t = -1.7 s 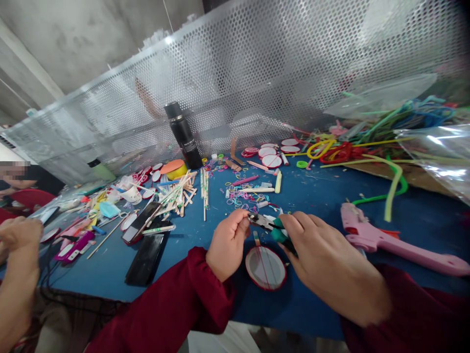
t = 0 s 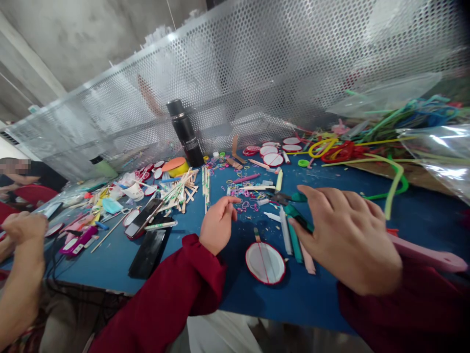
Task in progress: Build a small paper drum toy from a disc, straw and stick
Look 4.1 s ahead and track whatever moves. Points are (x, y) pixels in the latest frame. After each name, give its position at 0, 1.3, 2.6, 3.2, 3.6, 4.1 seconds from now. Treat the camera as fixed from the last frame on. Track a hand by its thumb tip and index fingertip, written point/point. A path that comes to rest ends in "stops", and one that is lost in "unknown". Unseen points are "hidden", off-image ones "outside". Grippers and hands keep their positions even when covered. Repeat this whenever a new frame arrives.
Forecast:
teal-handled cutting pliers: (289, 207) (314, 174) (296, 180) stops
left hand: (234, 203)/(244, 204) (311, 161)/(311, 174) (254, 206)/(254, 210) (263, 209)/(254, 202) (262, 211)/(253, 203) (272, 220)/(262, 208)
right hand: (297, 215)/(299, 190) (362, 210)/(393, 179) (293, 209)/(286, 201) (264, 205)/(257, 209) (263, 209)/(259, 211) (264, 204)/(269, 218)

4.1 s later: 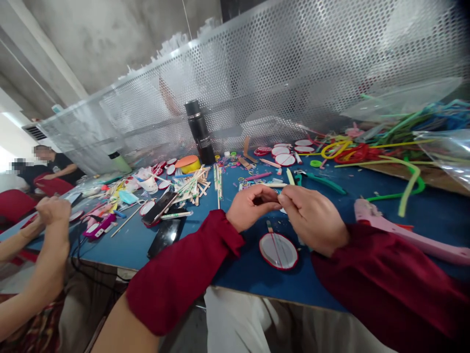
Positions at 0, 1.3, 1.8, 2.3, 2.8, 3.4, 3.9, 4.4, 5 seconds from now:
pink hot glue gun: (376, 221) (376, 221) (379, 223) (382, 225) (375, 225) (409, 215) (349, 226) (345, 226) (344, 225)
left hand: (289, 208)/(278, 200) (279, 194)/(274, 201) (275, 192)/(270, 197) (275, 192)/(270, 199) (275, 193)/(271, 199) (280, 196)/(274, 199) stops
right hand: (280, 195)/(285, 209) (280, 194)/(278, 198) (323, 182)/(316, 180) (423, 238)/(403, 223) (411, 240)/(380, 219) (375, 226)/(366, 228) (329, 239)/(323, 248) (329, 239)/(325, 251) (327, 239)/(323, 247)

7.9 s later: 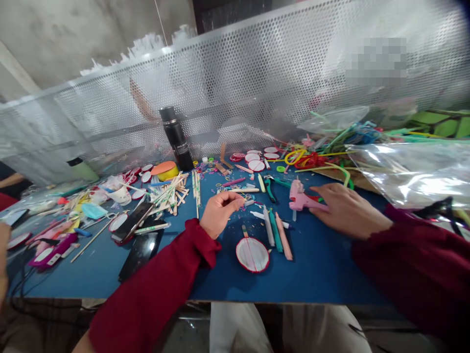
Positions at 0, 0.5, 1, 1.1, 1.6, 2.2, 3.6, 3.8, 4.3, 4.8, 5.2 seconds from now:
red-rimmed white paper drum disc: (253, 254) (253, 253) (255, 250) (262, 242) (267, 235) stops
right hand: (310, 202)/(309, 189) (251, 259)/(259, 238) (254, 257)/(256, 238) (259, 249)/(264, 229) (263, 244)/(272, 228) stops

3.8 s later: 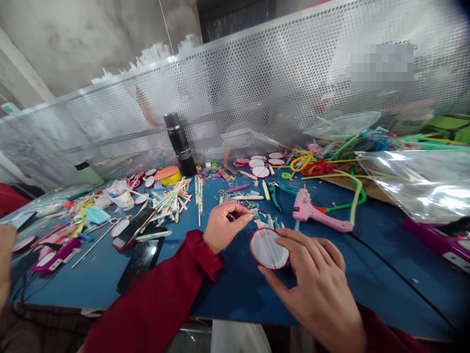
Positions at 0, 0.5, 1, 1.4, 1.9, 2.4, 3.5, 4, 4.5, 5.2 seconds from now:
red-rimmed white paper drum disc: (269, 248) (270, 248) (270, 248) (269, 248) (269, 248) (270, 248) (257, 274) stops
tiny wooden stick piece: (253, 216) (254, 216) (254, 216) (254, 216) (255, 216) (256, 219) (243, 243) stops
left hand: (252, 215)/(250, 218) (254, 217)/(251, 217) (254, 216)/(251, 217) (253, 216)/(251, 218) (254, 216)/(251, 217) (245, 206)/(250, 215) (232, 196)/(239, 205) (221, 189)/(228, 196) (262, 229)/(262, 228) (267, 226)/(264, 227)
right hand: (265, 259)/(274, 242) (265, 259)/(274, 241) (266, 259)/(275, 242) (265, 259)/(273, 241) (266, 259)/(274, 242) (266, 260)/(275, 242) (253, 284)/(258, 262) (256, 288)/(261, 261) (322, 247)/(332, 230) (334, 218)/(337, 213)

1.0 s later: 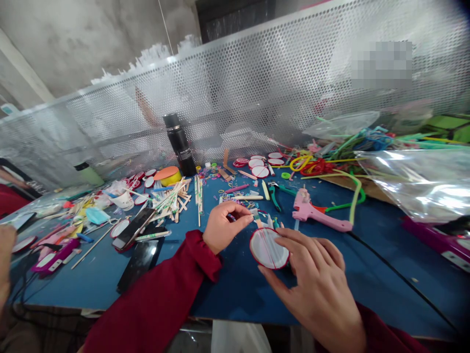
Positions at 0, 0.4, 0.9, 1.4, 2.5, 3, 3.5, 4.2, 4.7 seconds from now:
pink hot glue gun: (308, 211) (308, 211) (308, 211) (308, 211) (308, 211) (308, 211) (308, 211) (313, 211) (321, 216)
red-rimmed white paper drum disc: (269, 248) (269, 248) (269, 248) (270, 248) (256, 274) stops
tiny wooden stick piece: (254, 216) (254, 216) (254, 216) (256, 219) (243, 243) stops
tiny wooden stick piece: hidden hidden hidden hidden hidden hidden hidden (267, 224) (259, 210)
left hand: (254, 216)/(251, 217) (253, 216)/(250, 218) (254, 216)/(251, 217) (245, 206)/(250, 215) (232, 196)/(239, 205) (221, 189)/(228, 196) (262, 229)/(262, 228) (267, 226)/(264, 227) (261, 211)/(254, 208)
right hand: (266, 259)/(275, 242) (265, 259)/(273, 241) (266, 259)/(274, 242) (266, 259)/(275, 242) (253, 284)/(258, 262) (256, 288)/(261, 261) (322, 247)/(331, 229) (333, 218)/(336, 213) unknown

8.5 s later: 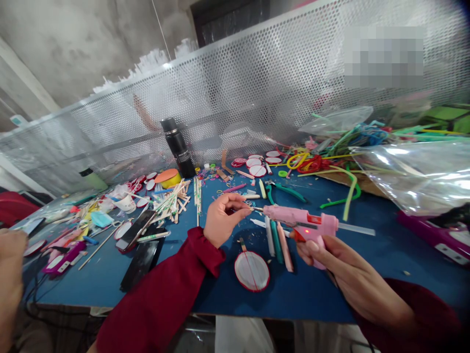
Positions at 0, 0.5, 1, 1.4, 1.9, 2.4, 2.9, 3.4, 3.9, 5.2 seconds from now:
pink hot glue gun: (305, 224) (306, 223) (306, 223) (305, 223) (305, 223) (306, 223) (318, 222) (315, 197) (304, 197) (297, 204)
right hand: (305, 242)/(305, 256) (307, 242)/(307, 255) (310, 241)/(307, 255) (309, 241)/(306, 256) (308, 241)/(307, 257) (309, 242)/(307, 256) (322, 240)/(313, 250) (327, 210)/(320, 195) (318, 205)/(313, 195) (255, 214)/(257, 213)

